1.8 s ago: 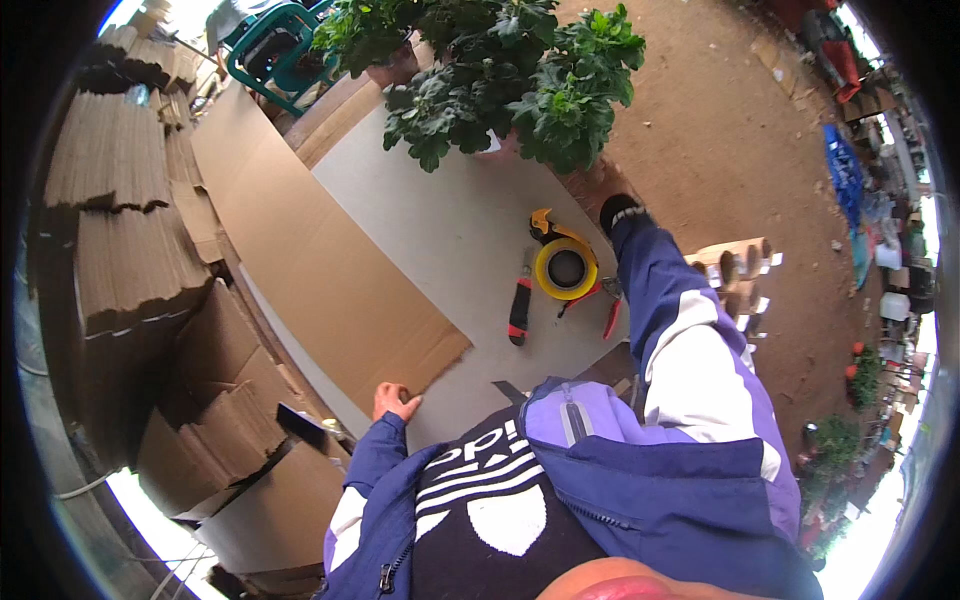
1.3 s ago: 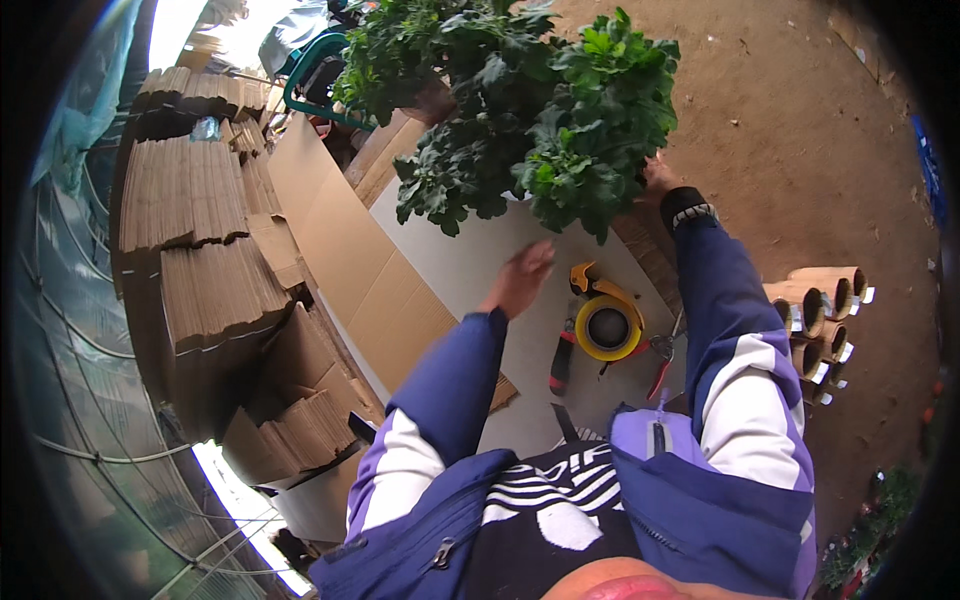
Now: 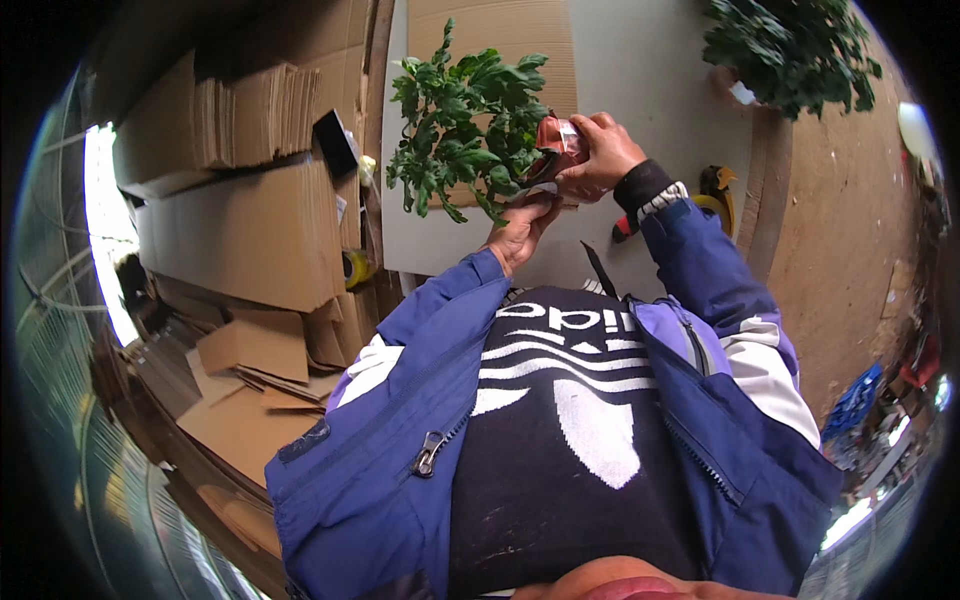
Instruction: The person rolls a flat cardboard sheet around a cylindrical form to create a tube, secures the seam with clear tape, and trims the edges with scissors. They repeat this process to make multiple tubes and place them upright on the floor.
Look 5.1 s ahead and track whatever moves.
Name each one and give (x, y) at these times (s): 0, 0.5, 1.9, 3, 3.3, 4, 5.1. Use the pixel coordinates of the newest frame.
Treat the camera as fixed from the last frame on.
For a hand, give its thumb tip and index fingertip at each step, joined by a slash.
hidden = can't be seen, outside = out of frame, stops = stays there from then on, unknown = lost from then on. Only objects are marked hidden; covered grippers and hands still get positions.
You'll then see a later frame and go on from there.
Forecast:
leafy plant in a reddish pot: (487, 135) (487, 120) (484, 112) (494, 125) (503, 154) (514, 162) (503, 148)
long brown cardboard sheet: (495, 52) (495, 52) (495, 52) (507, 68) (498, 71) (500, 69) (507, 99)
small white paper label: (535, 192) (538, 137) (518, 139) (309, 148) stops
left hand: (548, 201)/(547, 177) (538, 184)/(540, 166) (505, 151)/(504, 150) (555, 170)/(555, 151) (575, 191)/(574, 178) (582, 195)/(581, 179) (545, 191)/(550, 188)
right hand: (563, 178)/(573, 119) (567, 168)/(551, 106) (558, 157)/(537, 105) (572, 168)/(554, 99) (589, 179)/(562, 117) (598, 179)/(567, 120) (591, 166)/(563, 109)

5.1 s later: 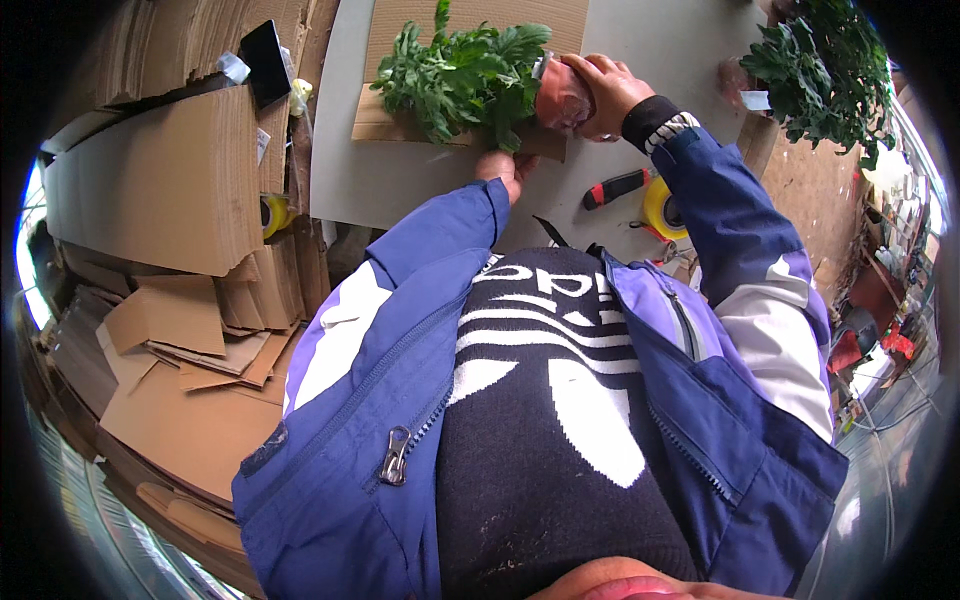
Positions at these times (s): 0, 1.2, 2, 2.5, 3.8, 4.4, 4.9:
leafy plant in a reddish pot: (480, 85) (472, 117) (467, 96) (468, 52) (503, 16) outside hidden
long brown cardboard sheet: (480, 30) (468, 40) (481, 10) outside outside outside outside
left hand: (507, 138)/(513, 135) (532, 173)/(531, 157) (561, 176)/(569, 148) (545, 112)/(557, 61) (486, 4)/(465, 4) (554, 37)/(560, 11) outside/(467, 3)
right hand: (579, 126)/(564, 57) (560, 158)/(548, 103) (549, 148)/(536, 96) (563, 116)/(552, 50) (570, 95)/(570, 26) (559, 93)/(575, 28) (571, 80)/(579, 6)

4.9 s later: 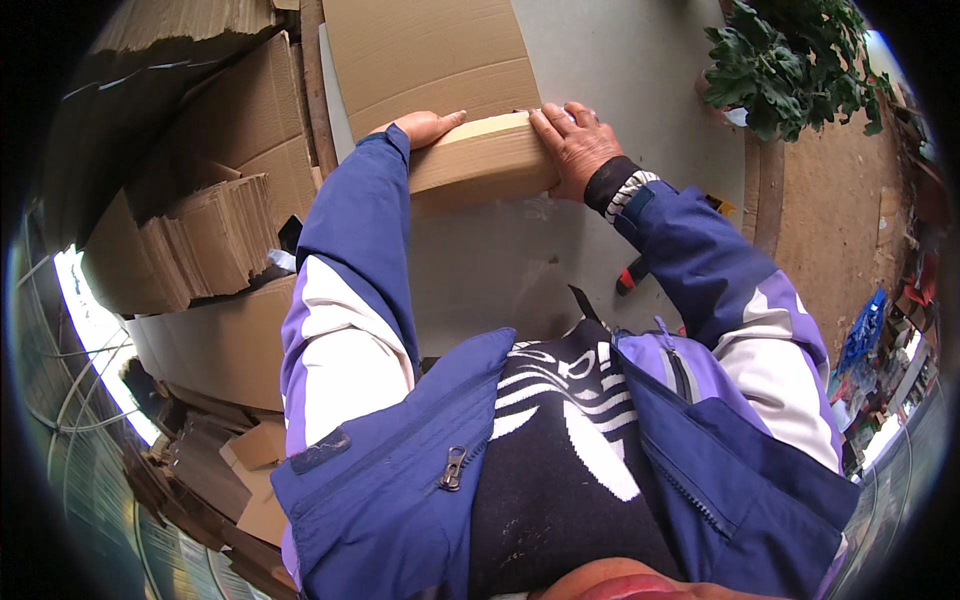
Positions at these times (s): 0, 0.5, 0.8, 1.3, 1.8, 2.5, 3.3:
leafy plant in a reddish pot: hidden hidden hidden (581, 143) (565, 112) (556, 133) (542, 101)
long brown cardboard sheet: (442, 97) (445, 98) (443, 106) (431, 92) (435, 76) (429, 86) (426, 81)
left hand: (467, 116)/(448, 138) (455, 118)/(437, 129) (435, 130)/(422, 139) (500, 141)/(486, 94) (531, 156)/(515, 86) (532, 186)/(514, 109) (531, 147)/(526, 111)
right hand: (563, 187)/(536, 113) (557, 169)/(529, 97) (559, 165)/(530, 96) (559, 154)/(527, 92) (565, 119)/(580, 96) (541, 153)/(571, 107) (552, 161)/(513, 99)

